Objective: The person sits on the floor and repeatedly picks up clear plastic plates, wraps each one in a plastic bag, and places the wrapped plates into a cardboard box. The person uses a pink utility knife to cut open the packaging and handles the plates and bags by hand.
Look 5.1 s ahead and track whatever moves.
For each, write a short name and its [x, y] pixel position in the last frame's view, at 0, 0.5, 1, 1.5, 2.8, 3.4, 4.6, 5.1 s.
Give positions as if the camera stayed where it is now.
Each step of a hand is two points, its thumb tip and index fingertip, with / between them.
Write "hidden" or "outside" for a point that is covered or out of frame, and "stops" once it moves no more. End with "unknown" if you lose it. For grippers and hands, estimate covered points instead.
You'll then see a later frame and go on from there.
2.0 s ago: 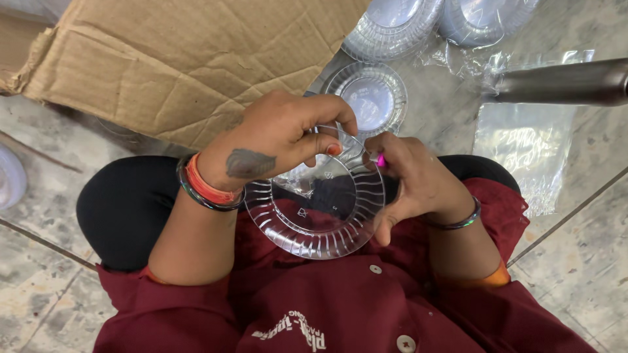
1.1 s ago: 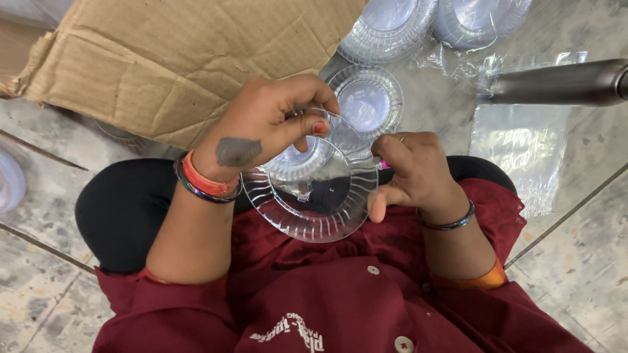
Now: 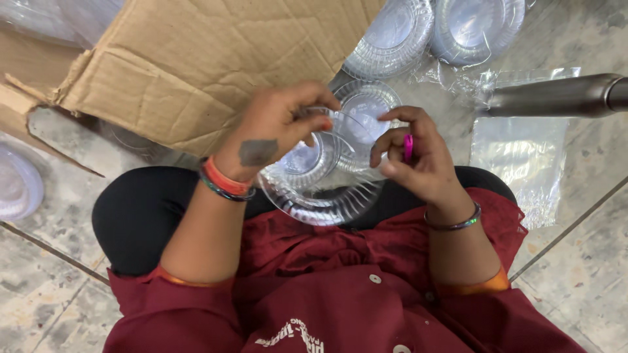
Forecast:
clear plastic plate: [322, 165] [429, 14] [338, 130] [338, 128] [336, 116] [337, 81] hidden hidden
pink utility knife: [407, 147] [542, 67] [385, 116] [388, 116] [386, 109] hidden [398, 82] [397, 87]
left hand: [323, 117]/[331, 103] outside [336, 95]/[351, 77] [336, 92]/[350, 74] [331, 80]/[344, 61] [313, 52]/[315, 31] [320, 83]/[321, 84] [327, 88]/[330, 87]
right hand: [384, 166]/[387, 143] [508, 39]/outside [380, 164]/[376, 119] [381, 164]/[389, 121] [372, 167]/[384, 104] [368, 114]/[380, 106] [384, 86]/[393, 71] [382, 94]/[396, 80]

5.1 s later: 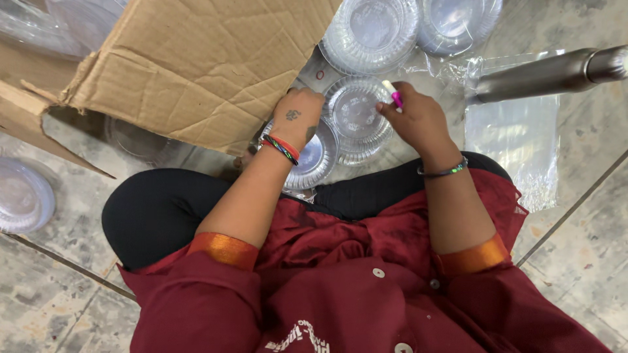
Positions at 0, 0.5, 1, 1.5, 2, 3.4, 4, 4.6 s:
clear plastic plate: [302, 150] [325, 141] [354, 122] [358, 111] [333, 84] [358, 149] [327, 145] [323, 140]
pink utility knife: [396, 98] [367, 120] [417, 106] [426, 106] [417, 116] [421, 126] [399, 125] [400, 127]
left hand: [312, 105]/[315, 104] [332, 115]/[334, 115] [331, 82]/[325, 73] [332, 74]/[327, 51] [297, 55]/[284, 22] [346, 115]/[358, 81] [310, 100]/[325, 64] [309, 89]/[324, 53]
right hand: [380, 108]/[394, 91] [354, 140]/[354, 120] [392, 94]/[399, 68] [398, 88]/[402, 62] [387, 105]/[405, 57] [387, 116]/[385, 99] [400, 199]/[384, 121] [384, 194]/[395, 116]

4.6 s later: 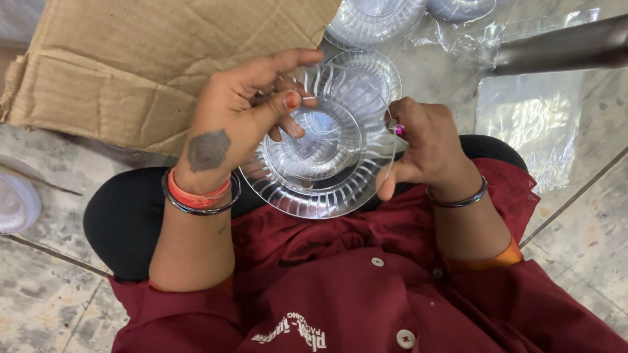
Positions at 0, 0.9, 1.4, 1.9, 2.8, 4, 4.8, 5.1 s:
clear plastic plate: [317, 142] [323, 120] [321, 108] [298, 46] hidden hidden hidden hidden
pink utility knife: [398, 129] [392, 114] [391, 108] [418, 82] [451, 51] stops
stack of clear plastic plates: [376, 8] [376, 8] [376, 8] [376, 8] outside [363, 163] [329, 264] [329, 281]
left hand: [299, 97]/[313, 56] [297, 80]/[304, 44] [290, 74]/[293, 37] [261, 29]/outside outside [296, 137]/[265, 85] [326, 230]/[312, 179] [324, 231]/[322, 188]
right hand: [380, 200]/[394, 115] [373, 177]/[392, 104] [375, 151]/[390, 100] [384, 87]/[396, 91] [361, 27]/[362, 56] [373, 116]/[358, 59] [327, 201]/[304, 206] [334, 216]/[310, 232]

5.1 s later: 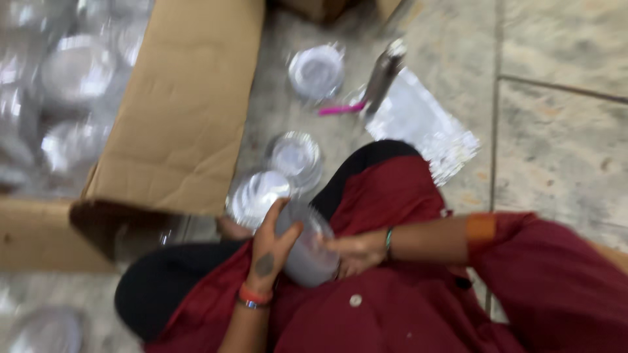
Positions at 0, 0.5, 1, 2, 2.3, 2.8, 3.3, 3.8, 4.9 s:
stack of clear plastic plates: [307, 245] [315, 245] [318, 231] [333, 221] [330, 220] [330, 220] [333, 219] [328, 218] [327, 212]
left hand: [298, 224]/[288, 199] [317, 242]/[304, 210] [352, 266]/[324, 209] unknown
right hand: [322, 238]/[319, 271] [324, 229]/[328, 201] [343, 201]/[317, 200] [358, 232]/[346, 214] [358, 233]/[346, 215] [358, 234]/[346, 214] [358, 233]/[358, 186] [346, 233]/[348, 226] [342, 236]/[351, 224]

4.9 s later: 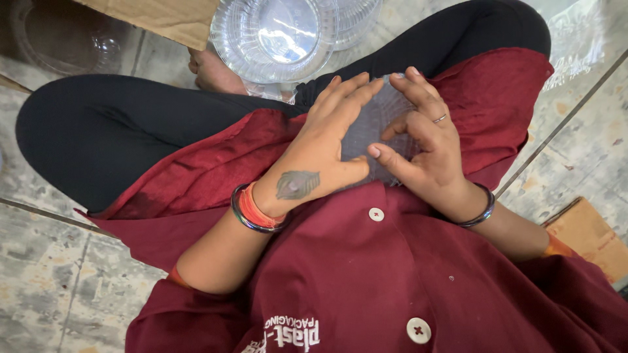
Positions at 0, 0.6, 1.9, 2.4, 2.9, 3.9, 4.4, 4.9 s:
left hand: [364, 161]/[379, 82] [362, 167]/[384, 89] [371, 148]/[372, 125] [352, 179]/[382, 116] [349, 172]/[371, 102] [356, 156]/[375, 90] [346, 171]/[374, 99] [350, 174]/[373, 98]
right hand: [371, 150]/[387, 137] [370, 154]/[389, 135] [392, 166]/[421, 115] [368, 169]/[375, 145] [366, 170]/[381, 139] [369, 172]/[383, 137] [368, 169]/[385, 132] [365, 173]/[360, 134]

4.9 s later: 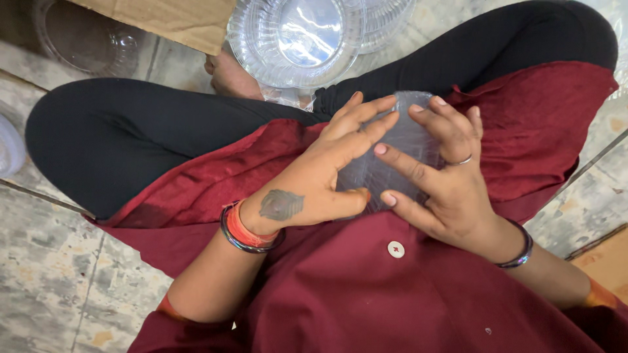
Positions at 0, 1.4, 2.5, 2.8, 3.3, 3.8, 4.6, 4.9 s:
left hand: [366, 199]/[398, 119] [357, 184]/[388, 121] [367, 209]/[395, 125] [372, 213]/[397, 127] [366, 208]/[395, 124] [363, 208]/[384, 112] [350, 207]/[390, 125] [352, 207]/[391, 125]
right hand: [383, 198]/[380, 155] [388, 195]/[384, 153] [376, 196]/[391, 156] [373, 198]/[392, 153] [374, 196]/[394, 155] [405, 185]/[386, 170] [374, 195]/[391, 165] [372, 200]/[392, 164]

